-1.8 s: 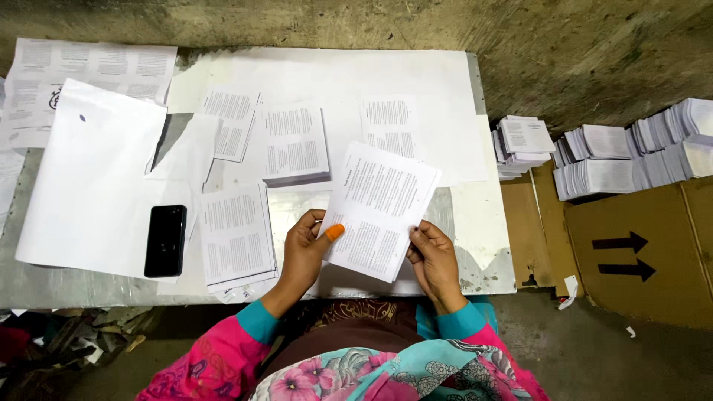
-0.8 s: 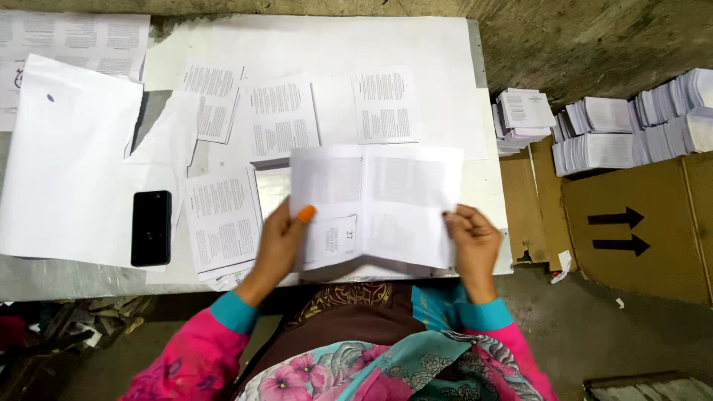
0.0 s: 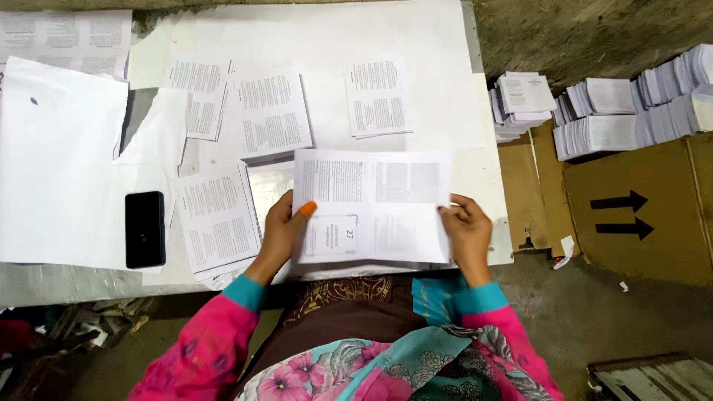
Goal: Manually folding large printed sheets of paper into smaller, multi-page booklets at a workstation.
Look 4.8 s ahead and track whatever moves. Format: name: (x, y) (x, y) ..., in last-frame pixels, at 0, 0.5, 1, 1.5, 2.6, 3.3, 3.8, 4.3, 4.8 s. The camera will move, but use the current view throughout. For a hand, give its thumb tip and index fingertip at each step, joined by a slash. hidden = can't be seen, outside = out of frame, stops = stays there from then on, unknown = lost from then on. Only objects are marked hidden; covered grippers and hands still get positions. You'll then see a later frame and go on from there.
folded printed sheet: (373, 207) (361, 215) (362, 218) (355, 222) (365, 220) (362, 220) (365, 203) (363, 208) (354, 200)
left hand: (316, 202)/(311, 185) (300, 221)/(302, 212) (331, 230)/(330, 224) (340, 231)/(334, 217) (358, 235)/(354, 209) (356, 235)/(352, 206) (345, 232)/(349, 206) (346, 230)/(338, 207) (336, 201)/(330, 189)
right hand: (442, 211)/(448, 198) (415, 210)/(416, 197) (341, 228)/(339, 220) (347, 228)/(343, 212) (372, 234)/(369, 211) (365, 234)/(364, 210) (367, 233)/(357, 206) (363, 230)/(345, 202) (376, 220)/(373, 195)

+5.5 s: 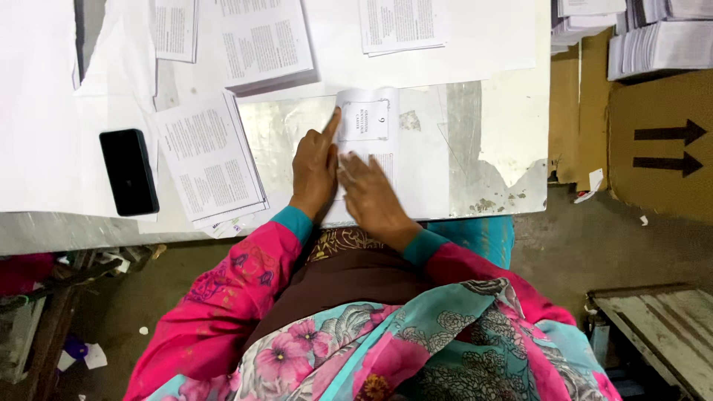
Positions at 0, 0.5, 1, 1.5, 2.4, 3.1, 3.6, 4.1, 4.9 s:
small clear plastic creasing tool: hidden hidden hidden hidden hidden (454, 146) (391, 141) (393, 71) (407, 202)
left hand: (330, 148)/(335, 111) (326, 153)/(342, 130) (326, 152)/(342, 131) (326, 152)/(342, 132) (346, 155)/(361, 132) (348, 156)/(367, 135) (344, 153)/(352, 128) stops
right hand: (343, 191)/(335, 172) (381, 173)/(389, 143) (380, 128)/(386, 94) (402, 186)/(392, 158) (408, 192)/(396, 194) (454, 153)/(465, 144) (399, 154)/(401, 145) (398, 86)/(403, 80) (417, 198)/(414, 203)

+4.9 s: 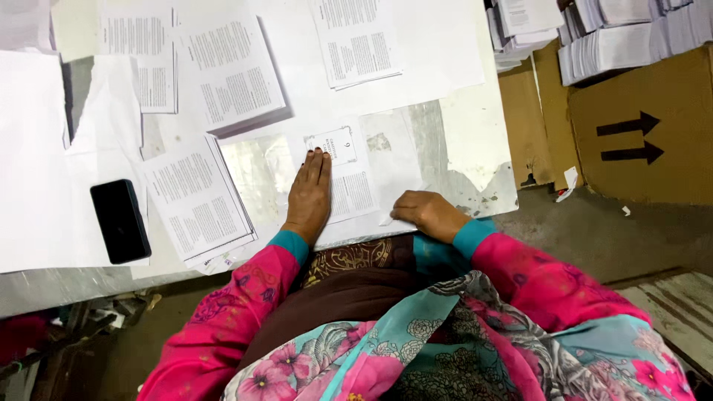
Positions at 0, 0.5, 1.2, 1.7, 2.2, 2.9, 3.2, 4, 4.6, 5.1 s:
folded printed sheet: (341, 170) (341, 173) (361, 85) (360, 35) stops
folded printed sheet: (232, 71) (232, 71) (232, 71) (232, 71) (212, 84) (336, 167) (345, 185) (382, 139) (357, 142) (355, 144)
left hand: (324, 179)/(328, 156) (318, 181)/(326, 160) (288, 173)/(291, 147) (212, 120)/(199, 104) (183, 119)/(171, 114) (335, 188)/(333, 175) (333, 183)/(342, 183) (326, 151)/(324, 160) (318, 158)/(319, 146) (323, 155)/(320, 146)
right hand: (397, 211)/(396, 217) (370, 190)/(378, 168) (382, 89)/(386, 71) (328, 67)/(333, 52) (322, 119)/(318, 106) (338, 181)/(332, 183) (340, 210)/(341, 194) (447, 143)/(452, 126) (349, 173)/(336, 149) (340, 174)/(329, 147)

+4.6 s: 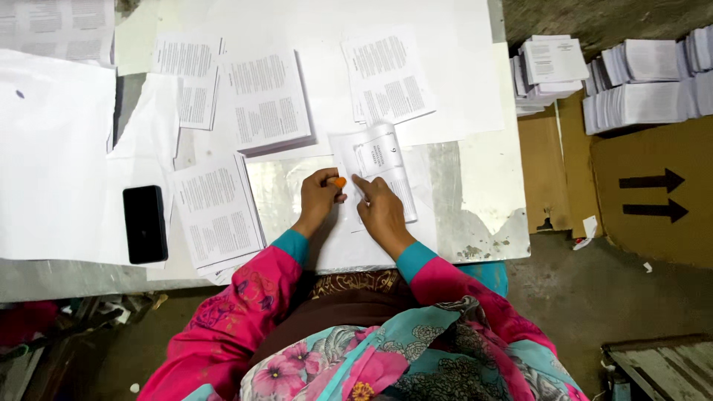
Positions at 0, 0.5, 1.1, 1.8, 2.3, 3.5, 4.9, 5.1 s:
folded printed sheet: (375, 173) (373, 175) (389, 184) (402, 191) (400, 189) (363, 184) stops
left hand: (337, 184)/(338, 173) (341, 183)/(340, 173) (376, 189)/(375, 165) (392, 202)/(392, 171) (389, 201)/(389, 170) (335, 189)/(332, 177) stops
right hand: (365, 203)/(354, 178) (356, 203)/(348, 176) (385, 213)/(387, 165) (403, 224)/(410, 177) (403, 225)/(404, 175) (398, 204)/(388, 178) (370, 237)/(367, 231) (367, 238)/(365, 233)

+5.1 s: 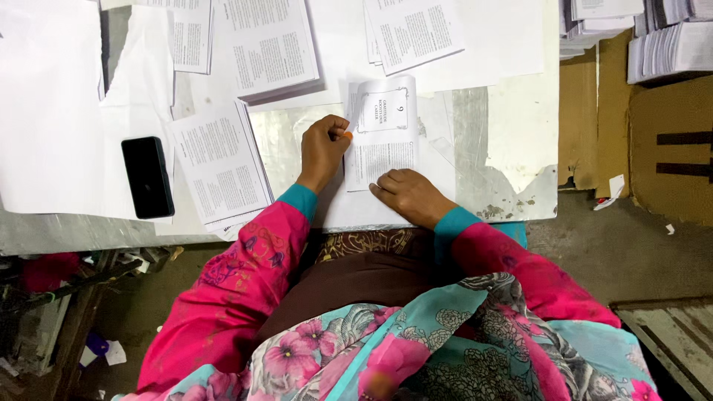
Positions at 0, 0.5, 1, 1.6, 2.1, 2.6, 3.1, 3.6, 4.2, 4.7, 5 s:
folded printed sheet: (381, 134) (381, 133) (380, 134) (380, 133) (379, 133) (374, 138) stops
left hand: (345, 138)/(347, 129) (345, 138)/(346, 129) (346, 138)/(346, 129) (344, 137)/(344, 128) (344, 138)/(344, 130) (336, 140)/(330, 130) (336, 146)/(351, 126) stops
right hand: (380, 194)/(378, 190) (373, 192)/(374, 193) (375, 196)/(374, 194) (375, 195)/(372, 193) (376, 195)/(374, 194) (350, 199)/(345, 182) (390, 181)/(390, 154) (398, 123)/(391, 99) (405, 159)/(395, 151) (408, 200)/(401, 193) (437, 191)/(422, 186)

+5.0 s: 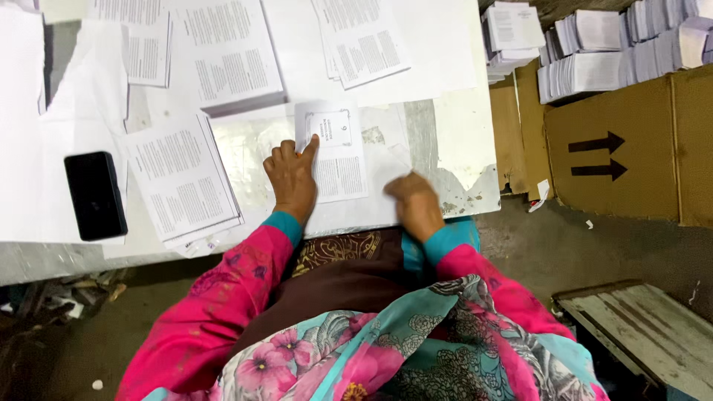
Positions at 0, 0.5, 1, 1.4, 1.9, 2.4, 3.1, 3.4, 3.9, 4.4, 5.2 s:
folded printed sheet: (333, 151) (332, 151) (335, 149) (332, 149) (334, 150) (331, 155) (333, 145) (368, 79) (376, 27) (373, 33) (373, 33)
folded printed sheet: (231, 51) (231, 51) (231, 51) (231, 51) (231, 51) (231, 51) (231, 51) (231, 51) (231, 51) (229, 53) (345, 146)
small clear plastic creasing tool: hidden (400, 159) (360, 135) (366, 95) (376, 191) (429, 148) hidden hidden hidden hidden hidden
left hand: (301, 160)/(314, 142) (297, 159)/(311, 142) (298, 160)/(310, 141) (297, 160)/(309, 140) (297, 161)/(310, 141) (298, 154)/(278, 136) (300, 152)/(292, 146) (293, 135)/(284, 122) (222, 117)/(210, 102) (201, 96)/(193, 87) (308, 180)/(289, 150)
right hand: (399, 194)/(385, 191) (402, 167)/(407, 159) (367, 139)/(368, 135) (370, 106)/(372, 103) (379, 195)/(376, 204) (427, 149)/(428, 141) (370, 175)/(371, 166) (408, 112)/(412, 107) (356, 68)/(352, 52) (349, 138)/(354, 117) (377, 155)/(380, 138)

